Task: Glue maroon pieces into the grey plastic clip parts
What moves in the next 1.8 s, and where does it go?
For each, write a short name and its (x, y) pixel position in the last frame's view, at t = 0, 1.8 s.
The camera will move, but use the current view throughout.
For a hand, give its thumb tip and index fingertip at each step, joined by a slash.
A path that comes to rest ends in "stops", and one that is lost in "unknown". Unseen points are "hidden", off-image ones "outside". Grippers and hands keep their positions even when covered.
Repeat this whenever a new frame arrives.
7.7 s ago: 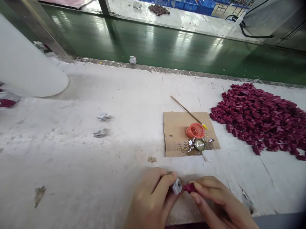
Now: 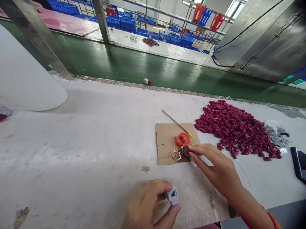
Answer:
grey plastic clip: (172, 196) (153, 196)
small maroon piece: (188, 151) (172, 179)
left hand: (170, 203)/(172, 191) (159, 200)/(150, 189)
right hand: (194, 153)/(188, 149) (184, 178)/(173, 172)

